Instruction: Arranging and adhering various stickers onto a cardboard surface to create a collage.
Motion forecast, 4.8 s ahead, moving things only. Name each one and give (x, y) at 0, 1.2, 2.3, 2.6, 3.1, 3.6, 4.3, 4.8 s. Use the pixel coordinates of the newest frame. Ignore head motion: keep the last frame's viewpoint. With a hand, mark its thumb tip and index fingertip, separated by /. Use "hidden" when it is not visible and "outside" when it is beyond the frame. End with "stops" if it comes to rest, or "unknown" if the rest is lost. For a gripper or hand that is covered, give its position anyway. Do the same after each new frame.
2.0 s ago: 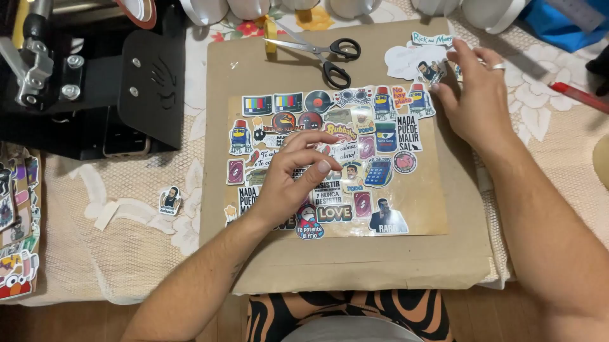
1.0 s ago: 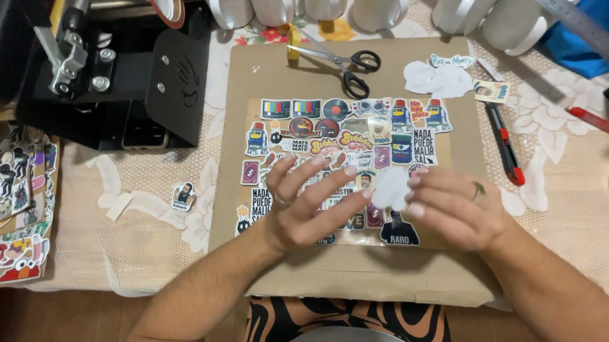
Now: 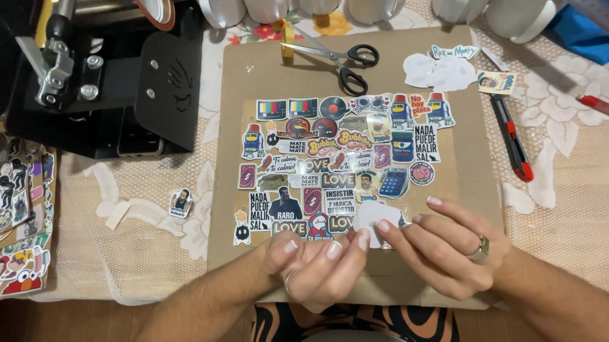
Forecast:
bearded man sticker: (375, 222) (373, 209) (415, 204) (414, 204) (412, 204) (400, 202) stops
left hand: (352, 231)/(364, 241) (358, 211)/(363, 200) (364, 193)/(364, 180) (361, 190)/(364, 180) (360, 190)/(365, 182) (359, 192)/(364, 184) (390, 254)/(384, 215) (390, 267)/(386, 214)
right hand: (395, 231)/(382, 222) (392, 200)/(378, 197) (417, 199)/(411, 186) (415, 199)/(410, 186) (413, 198)/(411, 180) (402, 198)/(406, 181) (402, 199)/(406, 183) (407, 202)/(410, 185)

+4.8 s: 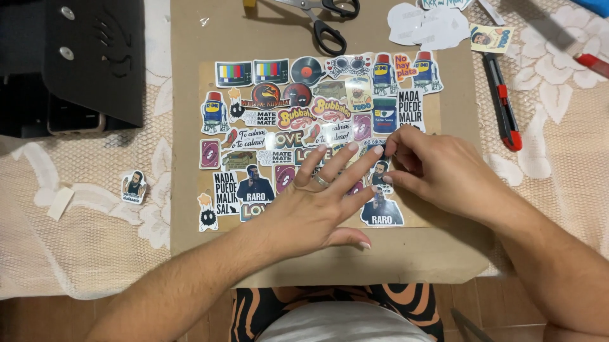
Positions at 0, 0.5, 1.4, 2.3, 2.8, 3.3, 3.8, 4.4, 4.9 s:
left hand: (371, 246)/(368, 191) (334, 195)/(331, 121) (343, 202)/(338, 116) (360, 207)/(369, 203) (363, 199)/(366, 195) (364, 193)/(365, 189) (361, 211)/(359, 206) (332, 159)/(345, 175) (289, 140)/(304, 162)
right hand: (391, 176)/(394, 157) (393, 145)/(393, 143) (376, 180)/(375, 155) (384, 193)/(375, 198) (374, 192)/(368, 195) (373, 200)/(372, 193) (387, 202)/(370, 202) (440, 95)/(440, 65) (457, 13)/outside

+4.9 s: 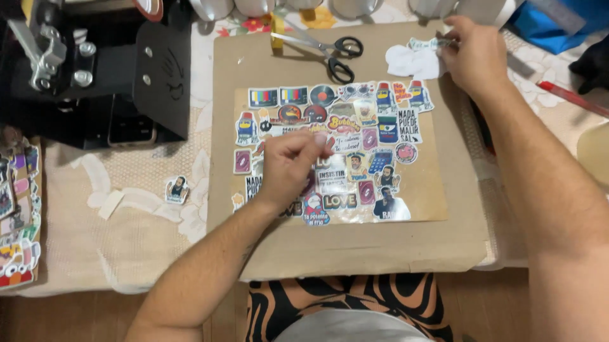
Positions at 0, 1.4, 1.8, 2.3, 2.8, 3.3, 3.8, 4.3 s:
Rick and Morty sticker: (429, 44) (369, 202) (365, 190) (358, 174) (350, 197) (347, 211) stops
left hand: (322, 136)/(331, 156) (345, 200)/(350, 199) (354, 193)/(358, 185) (356, 173)/(349, 173) (326, 167)/(322, 161) (349, 256)/(331, 219) (358, 274)/(334, 214) (372, 281)/(347, 210)
right hand: (443, 48)/(447, 20) (390, 200)/(381, 205) (379, 188)/(371, 194) (366, 181)/(373, 170) (365, 193)/(362, 180) (364, 209)/(363, 197) (364, 209)/(361, 195) (365, 210)/(366, 192)

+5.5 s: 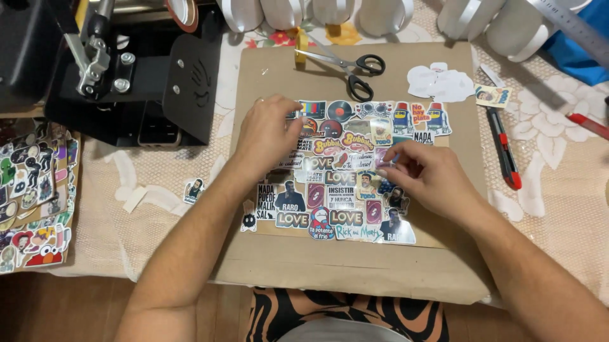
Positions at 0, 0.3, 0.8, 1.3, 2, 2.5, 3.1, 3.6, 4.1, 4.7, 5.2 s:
black-handled scissors: (346, 66) (343, 66) (340, 60) (345, 63) (364, 87) (338, 93) (403, 166) (392, 178) (386, 182) (386, 173) (416, 160)
yellow tape roll: (301, 48) (298, 44) (303, 51) (306, 57) (299, 104) (308, 100) (357, 161) (364, 158) (361, 169) (355, 168) (348, 164)
left hand: (300, 121)/(301, 110) (301, 62)/(300, 37) (303, 36)/(309, 19) (314, 74)/(312, 45) (319, 107)/(322, 95) (312, 107)/(306, 78) (348, 162)/(353, 150) (354, 158)/(356, 154) (351, 154)/(354, 158) (335, 151)/(344, 156) (342, 151)/(350, 150)
right hand: (387, 174)/(385, 161) (345, 86)/(346, 58) (341, 67)/(335, 50) (352, 69)/(343, 60) (369, 94)/(366, 84) (314, 118)/(316, 103) (365, 171)/(365, 162) (361, 173)/(367, 164) (356, 186)/(366, 174) (357, 179)/(367, 178) (440, 118)/(397, 145)

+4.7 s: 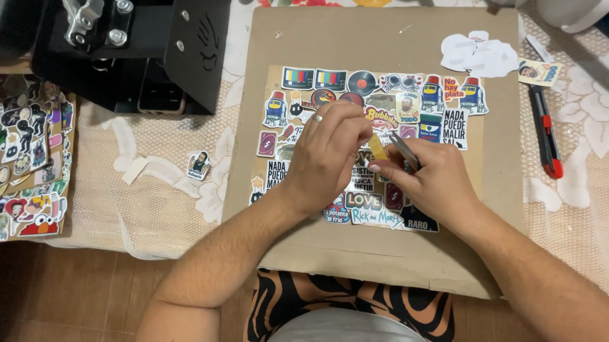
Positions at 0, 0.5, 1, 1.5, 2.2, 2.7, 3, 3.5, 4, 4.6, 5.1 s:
black-handled scissors: (409, 157) (446, 143) (423, 132) (478, 92) (436, 142) (460, 139) (441, 150) (424, 144) (429, 140) stops
yellow tape roll: (378, 149) (373, 144) (367, 139) (353, 148) (350, 149) (357, 155) (354, 150) (352, 151) (358, 145) (361, 142) (361, 141)
left hand: (357, 128)/(367, 135) (365, 128)/(373, 128) (349, 127)/(364, 125) (353, 126)/(362, 126) (345, 123)/(366, 122) (348, 124)/(364, 125) (338, 126)/(359, 127) (348, 123)/(368, 121) (312, 76)/(314, 62) (291, 46)/(291, 42) (279, 38)/(293, 32)
right hand: (375, 162)/(386, 161) (480, 95)/(424, 126) (420, 165)/(401, 120) (469, 130)/(450, 80) (449, 175)/(451, 140) (463, 182)/(472, 142) (447, 188)/(458, 151) (436, 173)/(443, 151) (440, 165)/(449, 144) (454, 158)/(464, 146) (453, 154)/(473, 147)

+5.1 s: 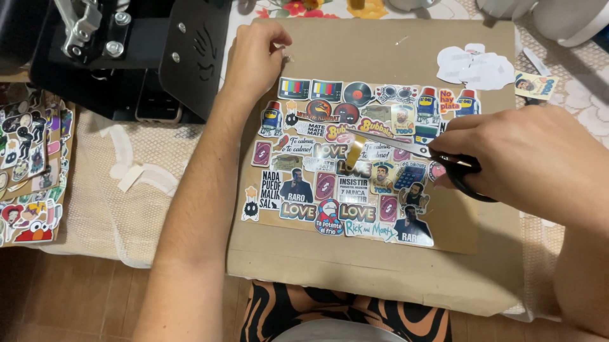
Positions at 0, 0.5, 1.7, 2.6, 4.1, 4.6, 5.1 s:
black-handled scissors: (425, 151) (434, 146) (449, 141) (442, 131) (402, 107) (424, 105) (449, 130)
yellow tape roll: (354, 153) (358, 150) (363, 138) (367, 124) (375, 133) (345, 142) (353, 142)
left hand: (275, 50)/(289, 44) (354, 126)/(363, 123) (370, 115)/(367, 116) (364, 114)/(377, 69) (381, 118)/(351, 21) (369, 116)/(357, 34) (367, 109)/(357, 32)
right hand: (445, 168)/(466, 161) (445, 171)/(451, 151) (452, 176)/(466, 144) (444, 168)/(460, 135) (378, 136)/(399, 130) (411, 146)/(434, 129) (457, 170)/(463, 129)

